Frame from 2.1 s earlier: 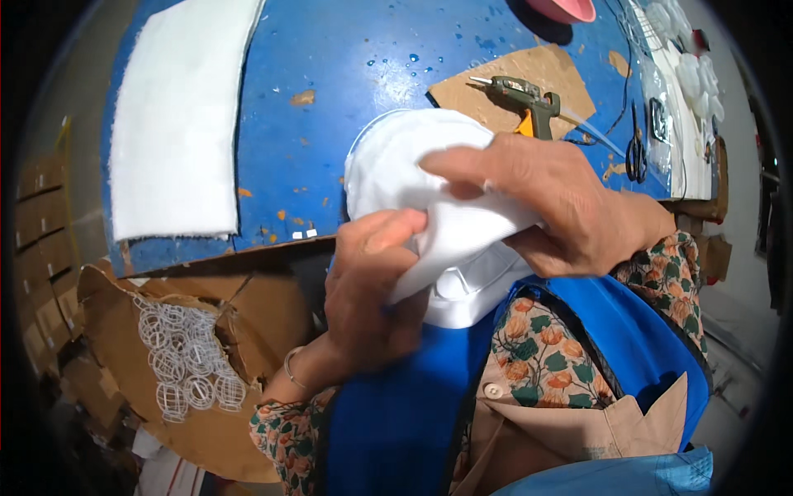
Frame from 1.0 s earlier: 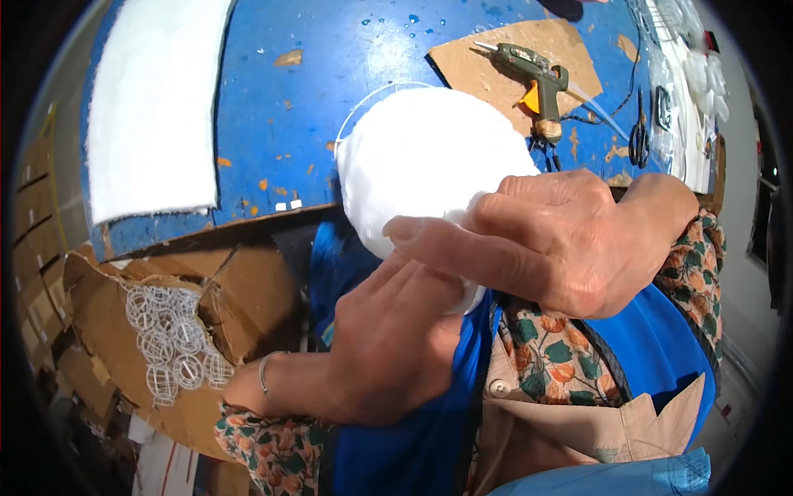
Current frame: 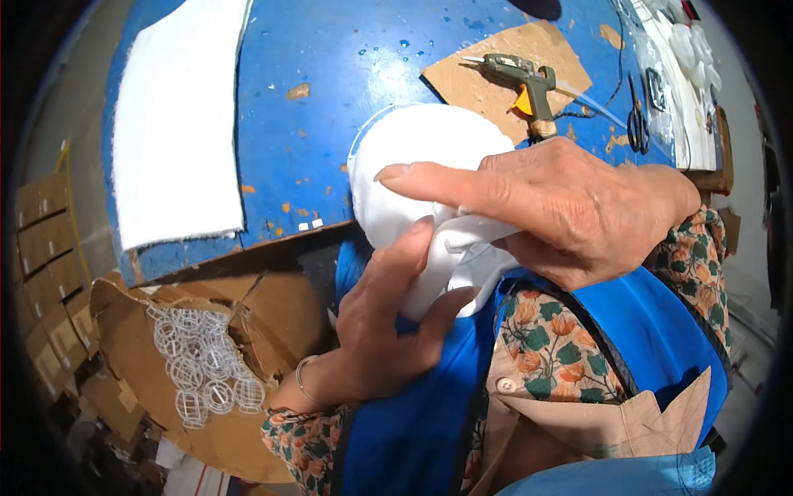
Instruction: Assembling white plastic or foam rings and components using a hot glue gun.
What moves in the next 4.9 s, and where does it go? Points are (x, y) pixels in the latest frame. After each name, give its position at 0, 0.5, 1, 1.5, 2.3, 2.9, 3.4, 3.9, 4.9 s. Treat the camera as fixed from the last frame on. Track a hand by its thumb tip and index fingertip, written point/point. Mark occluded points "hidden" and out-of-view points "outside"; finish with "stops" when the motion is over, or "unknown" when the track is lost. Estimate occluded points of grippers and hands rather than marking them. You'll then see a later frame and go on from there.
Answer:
white fabric-covered wire frame: (430, 211) (439, 173) (445, 205) (429, 209) (387, 208) (418, 224) (406, 228) (419, 230) (409, 196)
left hand: (455, 297)/(420, 228) (434, 200)/(362, 126) (446, 225)/(401, 151) (448, 282)/(453, 251) (371, 202)/(340, 175) (423, 266)/(394, 214) (431, 297)/(445, 247) (388, 228)/(352, 162) (372, 149)/(342, 87)
right hand: (512, 241)/(411, 172) (479, 211)/(433, 67) (498, 198)/(434, 110) (493, 251)/(439, 205) (443, 195)/(395, 63) (482, 216)/(430, 144) (487, 283)/(432, 230) (431, 239)/(375, 149) (422, 135)/(371, 88)

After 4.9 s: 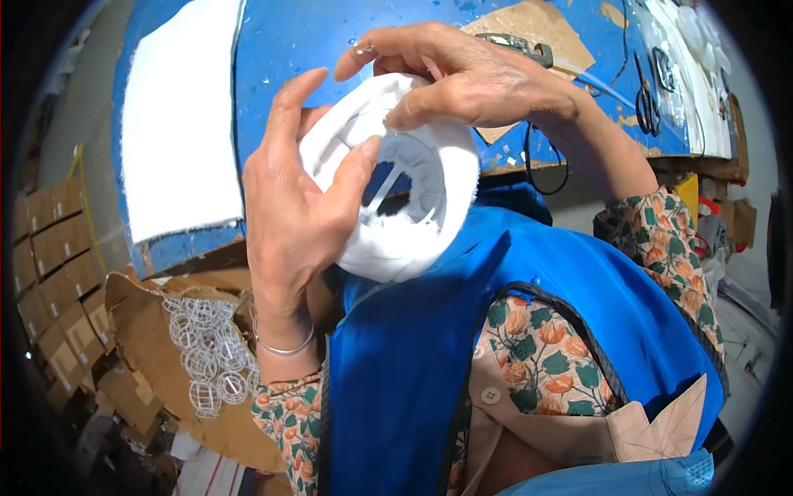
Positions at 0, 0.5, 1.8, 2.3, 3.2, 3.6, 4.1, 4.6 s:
white fabric-covered wire frame: (390, 180) (377, 186) (496, 147) (423, 117) (421, 164) (440, 153) (461, 144) (454, 163)
left hand: (347, 135)/(316, 79) (317, 143)/(289, 110) (473, 220)/(425, 85) (424, 194)/(366, 122) (392, 226)/(313, 139) (445, 194)/(359, 91) (450, 174)/(389, 78) (433, 219)/(377, 117)
right hand: (402, 119)/(351, 77) (377, 126)/(321, 79) (566, 125)/(524, 53) (529, 106)/(509, 37) (409, 122)/(372, 75) (497, 135)/(481, 70) (510, 110)/(490, 65) (540, 89)/(559, 91)

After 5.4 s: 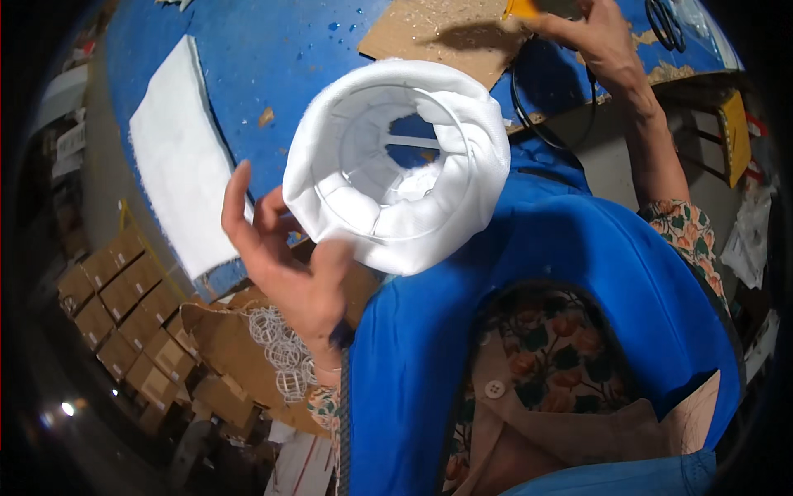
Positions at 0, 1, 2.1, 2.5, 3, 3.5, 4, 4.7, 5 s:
white fabric-covered wire frame: (396, 167) (390, 177) (408, 166) (403, 157) (404, 153) (409, 144) (415, 138) (434, 134) (432, 135)
green hot glue gun: (530, 6) (454, 109) (447, 100) (463, 109) (445, 87) (507, 48) (483, 44) (589, 80) (584, 71)
left hand: (341, 203)/(253, 163) (331, 189)/(254, 150) (342, 173)/(273, 139) (341, 159)/(274, 127) (344, 149)/(276, 115) (341, 146)/(276, 112) (344, 132)/(280, 95) (372, 121)/(301, 72) (366, 119)/(299, 71)
right hand: (536, 24)/outside (446, 217)/(443, 136) (451, 186)/(470, 107) (479, 195)/(471, 101) (458, 177)/(478, 108) (511, 128)/(512, 58) (505, 131)/(495, 51) (603, 162)/(600, 96) (580, 171)/(570, 67)

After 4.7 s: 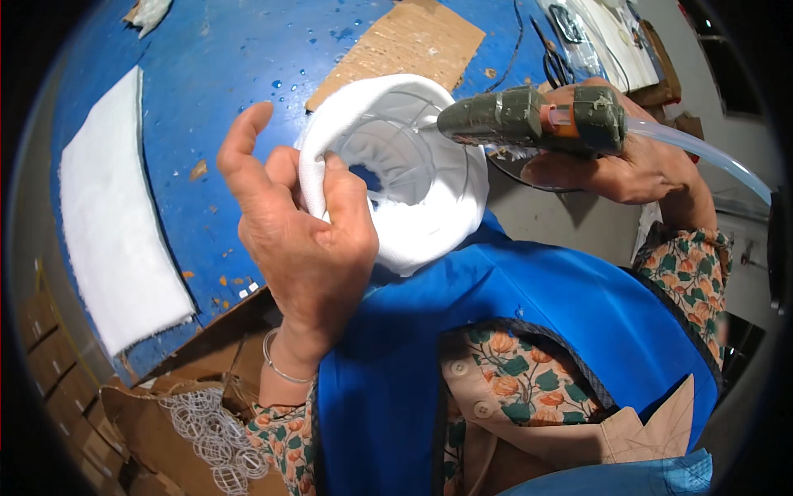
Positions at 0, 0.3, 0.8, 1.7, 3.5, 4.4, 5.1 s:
white fabric-covered wire frame: (394, 174) (397, 172) (425, 165) (369, 172) (348, 245) (338, 262) (344, 250)
green hot glue gun: (533, 119) (523, 115) (547, 135) (568, 66) (460, 41) stops
left hand: (335, 160)/(276, 100) (333, 156)/(282, 95) (364, 148)/(320, 72) (285, 171)/(226, 124) (355, 289)/(354, 272) (345, 286)/(334, 276) (358, 304)/(355, 291)
right hand: (545, 180)/(534, 134) (523, 195)/(506, 116) (552, 203)/(544, 152) (597, 92)/(556, 101) (454, 248)/(351, 185) (406, 247)/(310, 190) (436, 257)/(342, 218)

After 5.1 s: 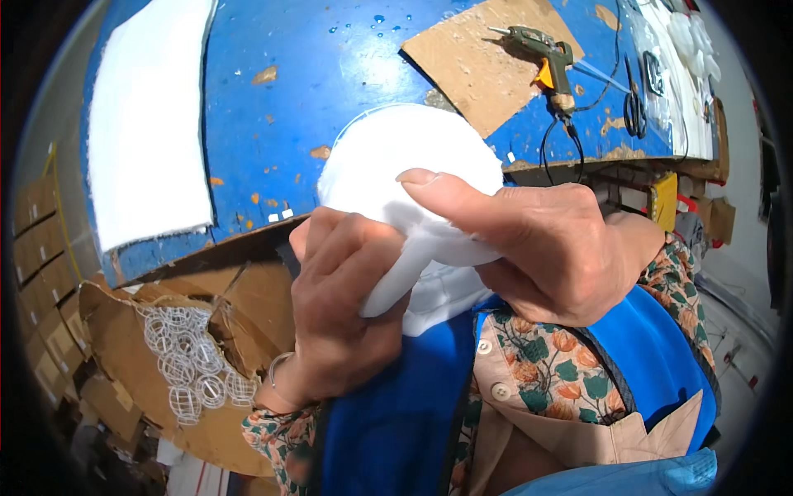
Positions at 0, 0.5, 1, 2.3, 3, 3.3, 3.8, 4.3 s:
white fabric-covered wire frame: (411, 211) (377, 203) (379, 157) (402, 220) (406, 241) (426, 246) (414, 218) (400, 184)
left hand: (403, 267)/(410, 254) (338, 192)/(334, 173) (349, 149)/(309, 105) (405, 262)/(402, 231) (407, 259)/(374, 194) (393, 251)/(341, 177) (371, 245)/(338, 198) (318, 189)/(280, 131)
right hand: (491, 243)/(433, 179) (451, 183)/(413, 14) (414, 140)/(382, 28) (482, 257)/(416, 164) (477, 258)/(395, 158) (474, 276)/(428, 128) (507, 120)/(451, 38) outside

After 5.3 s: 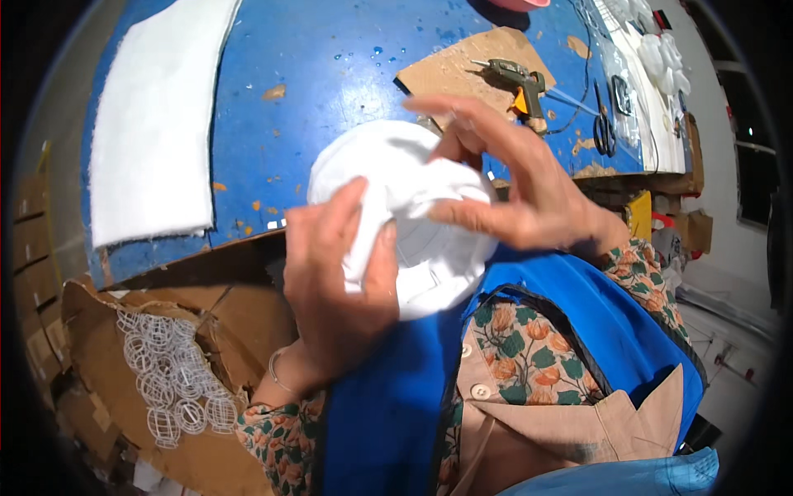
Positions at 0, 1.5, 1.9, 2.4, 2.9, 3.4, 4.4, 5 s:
white fabric-covered wire frame: (403, 217) (370, 148) (331, 147) (366, 140) (355, 137) (353, 126) (341, 155) (342, 143)
left hand: (380, 226)/(345, 168) (232, 185)/(308, 131) (240, 165)/(246, 130) (372, 127)/(347, 71) (325, 98)/(297, 61) (316, 101)/(259, 85) (328, 187)/(260, 157) (342, 188)/(268, 141)
right hand: (442, 214)/(420, 107) (504, 200)/(477, 145) (435, 211)/(411, 173) (412, 193)/(413, 168) (433, 226)/(436, 214) (432, 181)/(428, 153) (408, 126)/(385, 109) (392, 127)/(373, 105)

